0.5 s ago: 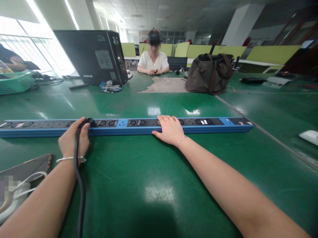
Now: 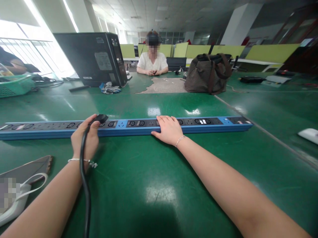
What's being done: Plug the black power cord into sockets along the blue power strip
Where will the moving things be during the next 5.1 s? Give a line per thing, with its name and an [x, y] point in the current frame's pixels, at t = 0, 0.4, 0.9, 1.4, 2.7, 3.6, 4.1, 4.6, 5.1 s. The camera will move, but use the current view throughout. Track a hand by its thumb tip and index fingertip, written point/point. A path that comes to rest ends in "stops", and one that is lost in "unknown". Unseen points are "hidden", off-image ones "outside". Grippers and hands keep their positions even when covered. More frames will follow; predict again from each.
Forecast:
black power cord with plug: [100, 119] [116, 120] [118, 121] [118, 121] [120, 123] [120, 123] [120, 123] [121, 123] [130, 121]
left hand: [97, 122]/[95, 116] [114, 124]/[112, 117] [116, 124]/[114, 116] [117, 126]/[114, 117] [120, 130]/[118, 119] [121, 130]/[118, 119] [122, 129]/[119, 120] [119, 127]/[119, 121] unknown

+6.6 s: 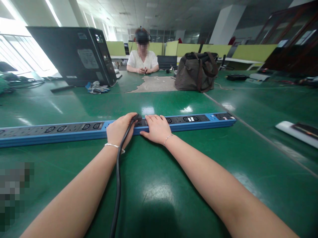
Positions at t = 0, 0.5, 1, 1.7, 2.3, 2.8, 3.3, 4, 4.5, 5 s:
black power cord with plug: [136, 118] [137, 119] [138, 119] [139, 121] [139, 122] [140, 122] [140, 123] [137, 126] [137, 127] [139, 123]
left hand: [136, 120]/[135, 115] [138, 122]/[138, 115] [139, 122]/[138, 116] [138, 124]/[138, 119] [136, 127]/[138, 119] [137, 127]/[139, 121] [136, 131]/[139, 121] [135, 128]/[131, 121] [135, 128]/[130, 121] [139, 129]/[130, 120]
right hand: [140, 131]/[145, 117] [140, 132]/[145, 117] [142, 132]/[142, 111] [144, 131]/[139, 114] [144, 131]/[139, 115] [143, 131]/[139, 117] [143, 131]/[139, 117] [137, 127]/[131, 121] [136, 127]/[132, 122] [140, 124]/[135, 113]

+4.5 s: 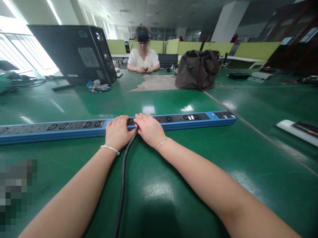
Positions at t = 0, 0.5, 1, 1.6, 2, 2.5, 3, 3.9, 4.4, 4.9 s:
black power cord with plug: [137, 125] [139, 121] [139, 119] [148, 108] [165, 103] [182, 113] [181, 114] [181, 115] stops
right hand: [137, 125]/[133, 120] [141, 122]/[135, 111] [142, 121]/[136, 114] [148, 112]/[143, 105] [165, 101]/[163, 97] [183, 110]/[179, 109] [180, 112]/[177, 110] [179, 114]/[176, 111] [178, 117]/[175, 112] [177, 117]/[175, 113]

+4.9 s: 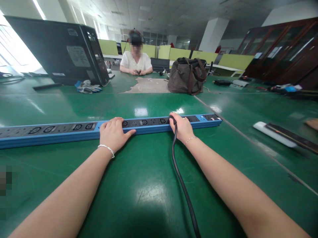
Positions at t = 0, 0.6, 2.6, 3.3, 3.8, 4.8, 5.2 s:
black power cord with plug: [173, 119] [174, 119] hidden [197, 115] [197, 115] [199, 118] [201, 114]

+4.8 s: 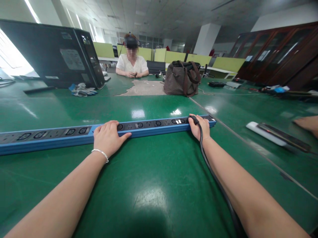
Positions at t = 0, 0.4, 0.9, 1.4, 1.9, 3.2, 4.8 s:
black power cord with plug: [194, 120] [196, 115] [203, 114] [201, 115] [201, 115] [200, 118] [194, 115]
right hand: [190, 119]/[189, 116] [197, 114]/[194, 113] [204, 113]/[200, 113] [201, 114]/[198, 114] [200, 114]/[198, 113] [197, 118]/[196, 115] [193, 115]/[190, 114]

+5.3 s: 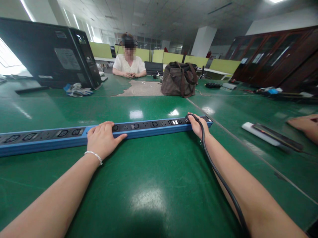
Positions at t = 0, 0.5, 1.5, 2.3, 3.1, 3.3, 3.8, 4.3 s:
black power cord with plug: [190, 117] [190, 117] [191, 120] [201, 111] [166, 118] [166, 119] [166, 119] [165, 122]

